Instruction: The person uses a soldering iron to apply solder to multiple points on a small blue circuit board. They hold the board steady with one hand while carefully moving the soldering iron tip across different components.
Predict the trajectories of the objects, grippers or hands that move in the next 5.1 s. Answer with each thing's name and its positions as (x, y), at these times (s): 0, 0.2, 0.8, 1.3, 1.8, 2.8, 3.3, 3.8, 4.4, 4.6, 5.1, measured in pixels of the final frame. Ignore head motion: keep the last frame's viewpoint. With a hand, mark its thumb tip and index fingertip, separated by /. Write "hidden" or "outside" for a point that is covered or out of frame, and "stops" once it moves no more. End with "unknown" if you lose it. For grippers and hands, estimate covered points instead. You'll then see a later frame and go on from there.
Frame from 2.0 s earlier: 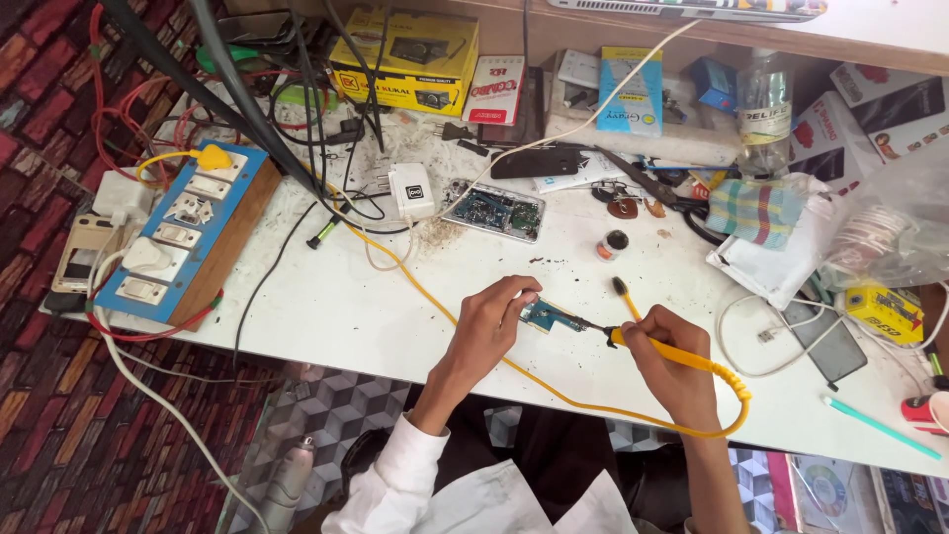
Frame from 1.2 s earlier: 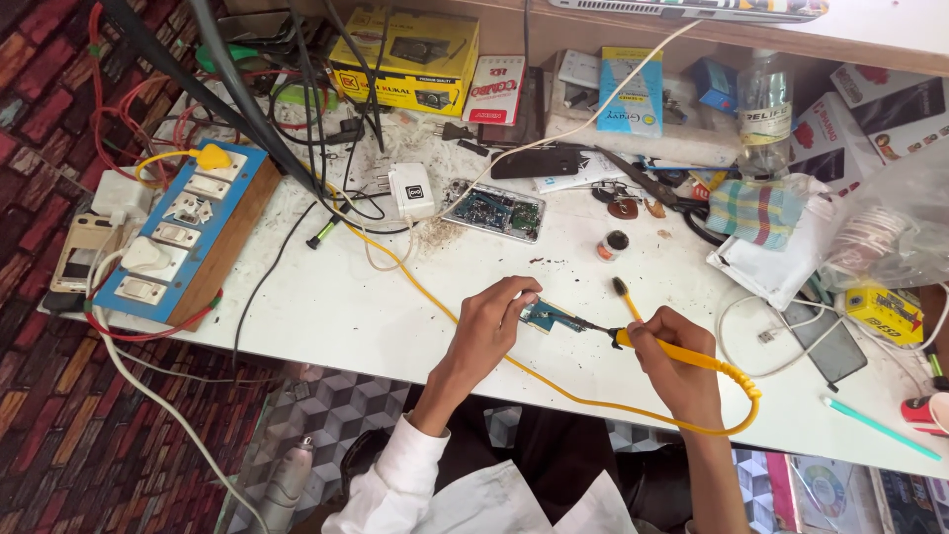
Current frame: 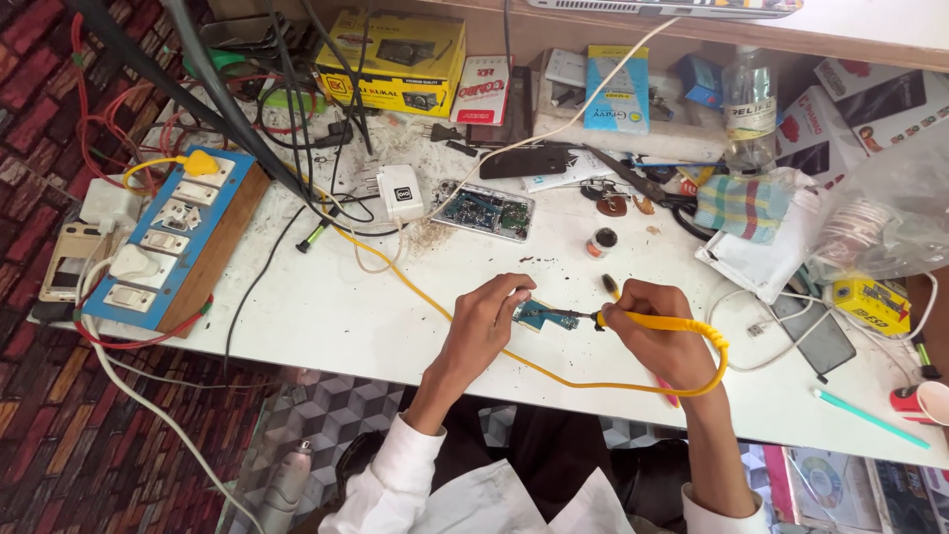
yellow soldering iron: (638, 320) (632, 323) (652, 339) (652, 343) (653, 344) (645, 319) (649, 311) (652, 309) (646, 307) (643, 304) (643, 294)
right hand: (606, 314)/(625, 329) (597, 317)/(615, 327) (630, 323)/(643, 340) (629, 325)/(642, 346) (632, 326)/(640, 346) (614, 319)/(627, 328) (615, 303)/(630, 319) (617, 305)/(631, 320) (609, 308)/(624, 319) (607, 304)/(621, 316) (611, 293)/(624, 306)

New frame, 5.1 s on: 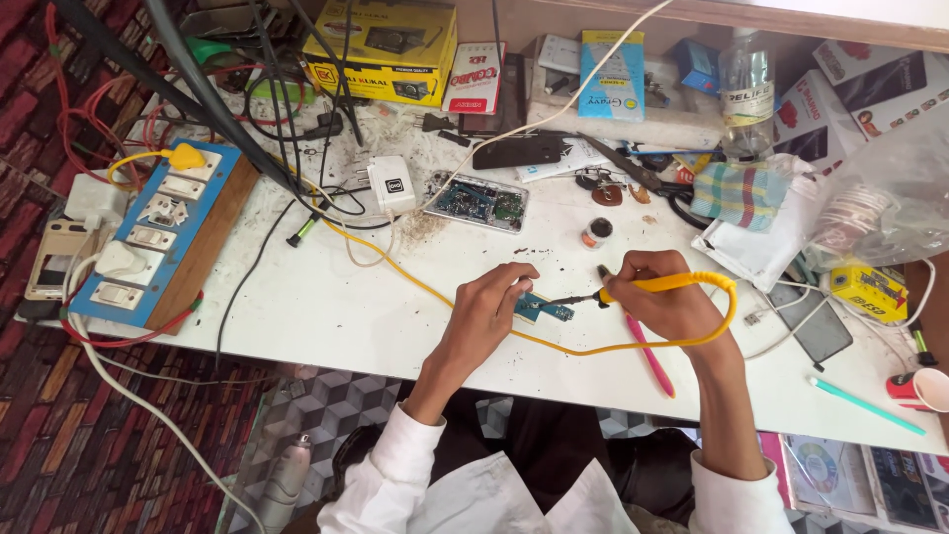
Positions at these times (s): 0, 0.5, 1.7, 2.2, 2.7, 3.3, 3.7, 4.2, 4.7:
yellow soldering iron: (641, 288) (642, 290) (640, 294) (643, 285) (639, 292) (639, 287) (640, 287) (658, 306) (667, 321)
right hand: (608, 287)/(621, 300) (608, 289)/(620, 302) (599, 300)/(621, 308) (608, 284)/(623, 300) (602, 297)/(623, 304) (601, 289)/(618, 301) (602, 290)/(619, 300) (625, 308)/(628, 304) (640, 311)/(645, 313)

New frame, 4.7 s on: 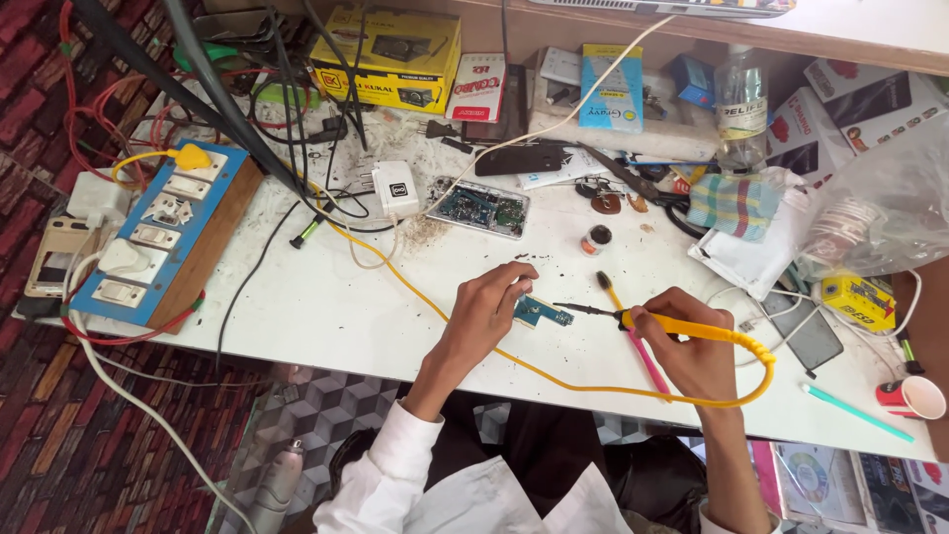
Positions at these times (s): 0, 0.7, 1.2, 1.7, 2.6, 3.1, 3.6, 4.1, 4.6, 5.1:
yellow soldering iron: (664, 323) (646, 325) (645, 325) (641, 319) (644, 324) (638, 314) (633, 316) (650, 349) (640, 348) (632, 364)
right hand: (637, 314)/(643, 316) (617, 313)/(621, 324) (619, 314)/(622, 323) (618, 310)/(623, 322) (620, 313)/(625, 327) (613, 309)/(621, 321) (607, 310)/(622, 322) (624, 334)/(630, 348) (617, 333)/(624, 342) (605, 347)/(610, 357)

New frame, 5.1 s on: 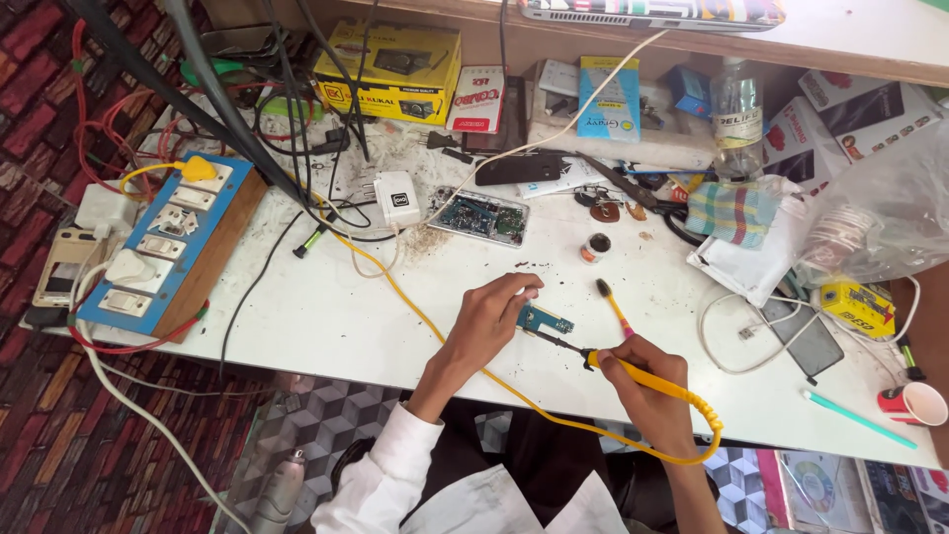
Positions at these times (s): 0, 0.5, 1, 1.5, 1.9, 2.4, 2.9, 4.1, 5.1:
yellow soldering iron: (630, 372) (640, 364) (635, 360) (635, 359) (633, 358) (637, 361) (635, 360) (634, 360) (634, 339)
right hand: (603, 355)/(609, 366) (617, 347)/(622, 354) (611, 343)/(617, 352) (609, 342)/(616, 352) (610, 342)/(616, 350) (612, 344)/(619, 352) (611, 344)/(618, 353) (611, 345)/(616, 354) (610, 325)/(623, 345)

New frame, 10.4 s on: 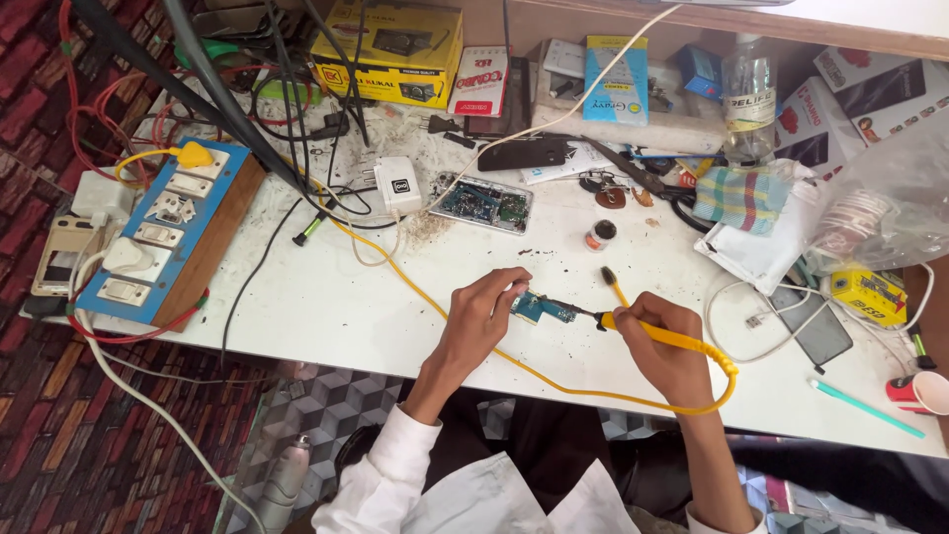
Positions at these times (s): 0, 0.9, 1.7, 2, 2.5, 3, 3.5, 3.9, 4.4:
right hand: (619, 313)/(630, 333) (627, 311)/(636, 333) (615, 305)/(624, 321) (605, 312)/(612, 320) (627, 319)/(633, 334) stops

